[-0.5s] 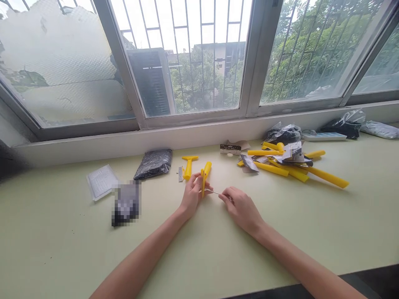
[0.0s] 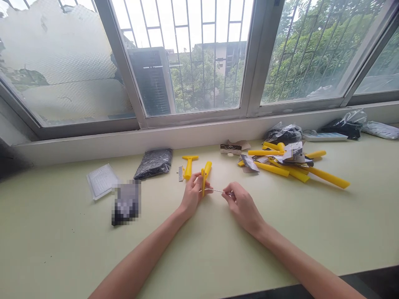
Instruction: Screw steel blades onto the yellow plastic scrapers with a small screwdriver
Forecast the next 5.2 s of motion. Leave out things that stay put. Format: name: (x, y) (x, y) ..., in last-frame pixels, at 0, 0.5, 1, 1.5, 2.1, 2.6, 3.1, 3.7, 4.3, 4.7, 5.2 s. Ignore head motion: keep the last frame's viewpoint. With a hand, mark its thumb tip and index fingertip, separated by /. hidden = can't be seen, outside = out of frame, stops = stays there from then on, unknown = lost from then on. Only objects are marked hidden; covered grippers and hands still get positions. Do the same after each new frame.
short yellow scraper: (206, 172) (206, 171) (207, 171) (206, 172) (199, 167) (191, 161) (198, 165) (202, 159) (198, 165) stops
long yellow scraper: (269, 169) (269, 169) (269, 169) (269, 169) (269, 169) (269, 169) (269, 169) (281, 169) (263, 167) (238, 176) (236, 179)
cardboard packaging card: (249, 163) (249, 163) (249, 163) (249, 163) (249, 163) (249, 163) (249, 163) (251, 161) (257, 165) (231, 178) (258, 164)
yellow clamp plate: (204, 184) (203, 184) (204, 184) (203, 184) (198, 181) (212, 167) stops
left hand: (203, 176)/(206, 176) (202, 175)/(205, 176) (202, 176)/(206, 175) (202, 175)/(205, 175) (198, 172)/(199, 170) (197, 172)/(197, 167) (194, 176)/(195, 173) (210, 173)/(208, 160) (222, 177)/(222, 174) (230, 177)/(223, 176) (225, 177)/(218, 178)
right hand: (225, 192)/(225, 197) (222, 194)/(224, 198) (221, 193)/(224, 199) (220, 193)/(221, 198) (224, 189)/(223, 197) (223, 194)/(222, 199) (221, 186)/(221, 192) (249, 164)/(256, 164) (261, 166)/(260, 172) (240, 181)/(242, 188) (265, 168)/(264, 173)

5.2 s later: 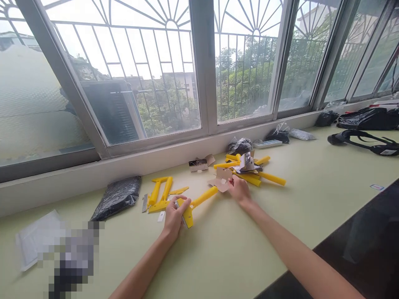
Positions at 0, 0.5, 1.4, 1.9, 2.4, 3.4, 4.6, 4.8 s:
long yellow scraper: (199, 200) (203, 200) (191, 191) (187, 186) (182, 185) (184, 185) (180, 185) (179, 185)
cardboard packaging card: (222, 179) (202, 163) (202, 176) stops
right hand: (229, 181)/(229, 186) (208, 165)/(208, 169) (216, 200)/(217, 205) (213, 203)/(212, 207) (213, 203)/(216, 210) (211, 201)/(215, 210) (209, 202)/(209, 204) (211, 202)/(213, 209)

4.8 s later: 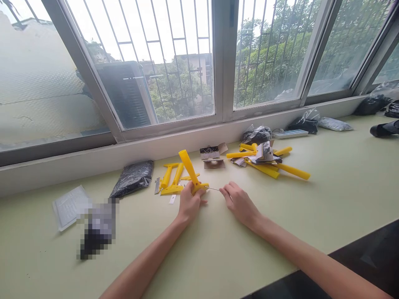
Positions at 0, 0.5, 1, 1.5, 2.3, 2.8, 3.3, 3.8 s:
long yellow scraper: (190, 170) (188, 170) (188, 170) (188, 170) (189, 170) (189, 169) (204, 174) (213, 188)
left hand: (206, 187)/(202, 185) (204, 186)/(200, 184) (204, 186)/(200, 184) (204, 186)/(200, 184) (204, 186)/(201, 183) (202, 185)/(198, 182) (197, 189)/(199, 179) (194, 194)/(203, 185)

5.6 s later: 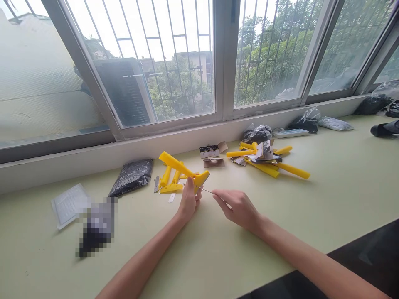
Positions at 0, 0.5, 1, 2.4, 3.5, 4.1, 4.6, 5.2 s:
long yellow scraper: (181, 169) (194, 168) (197, 167) (197, 168) (192, 166) (190, 166) (184, 166) (180, 168)
left hand: (192, 176)/(201, 176) (199, 180)/(202, 188) (201, 180)/(203, 190) (202, 180)/(204, 190) (199, 179)/(202, 188) (198, 179)/(202, 188) (193, 176)/(200, 185) (194, 176)/(200, 182)

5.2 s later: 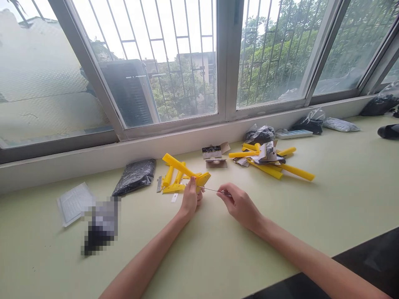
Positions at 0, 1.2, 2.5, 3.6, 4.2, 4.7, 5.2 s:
long yellow scraper: (183, 169) (187, 183) (187, 183) (187, 182) stops
left hand: (197, 176)/(202, 183) (209, 185)/(207, 190) stops
right hand: (221, 193)/(220, 196) (227, 184)/(226, 192) (227, 185)/(224, 184) (226, 187)/(222, 183) (228, 187)/(222, 183) (225, 186)/(225, 186) (224, 190)/(221, 193)

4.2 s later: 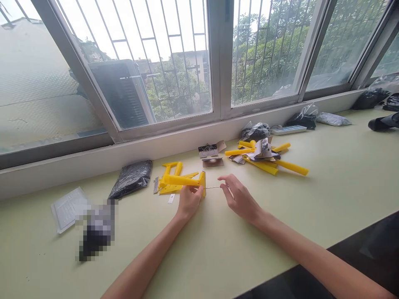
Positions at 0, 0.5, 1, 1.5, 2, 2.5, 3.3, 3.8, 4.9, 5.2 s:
long yellow scraper: (185, 181) (186, 180) (185, 181) (184, 181) (185, 180) (185, 181) (182, 182) (187, 192) (188, 176) (188, 176)
yellow clamp plate: (203, 184) (203, 185) (203, 185) (202, 183) (202, 184) (202, 184) (202, 180) (195, 174) (213, 170) (213, 170)
left hand: (204, 185)/(203, 189) (203, 185)/(202, 188) (204, 185)/(202, 189) (202, 185)/(200, 191) (202, 184)/(200, 190) (202, 185)/(200, 190) (202, 183)/(200, 191) (189, 181)/(190, 181) (211, 199)/(219, 200) (215, 200)/(220, 204)
right hand: (224, 185)/(218, 182) (221, 184)/(221, 184) (220, 188)/(217, 192) (221, 183)/(218, 187) (220, 185)/(222, 188) (220, 185)/(220, 188) (221, 185)/(219, 187) (224, 186)/(220, 187) (286, 160)/(288, 157) (268, 160)/(273, 156)

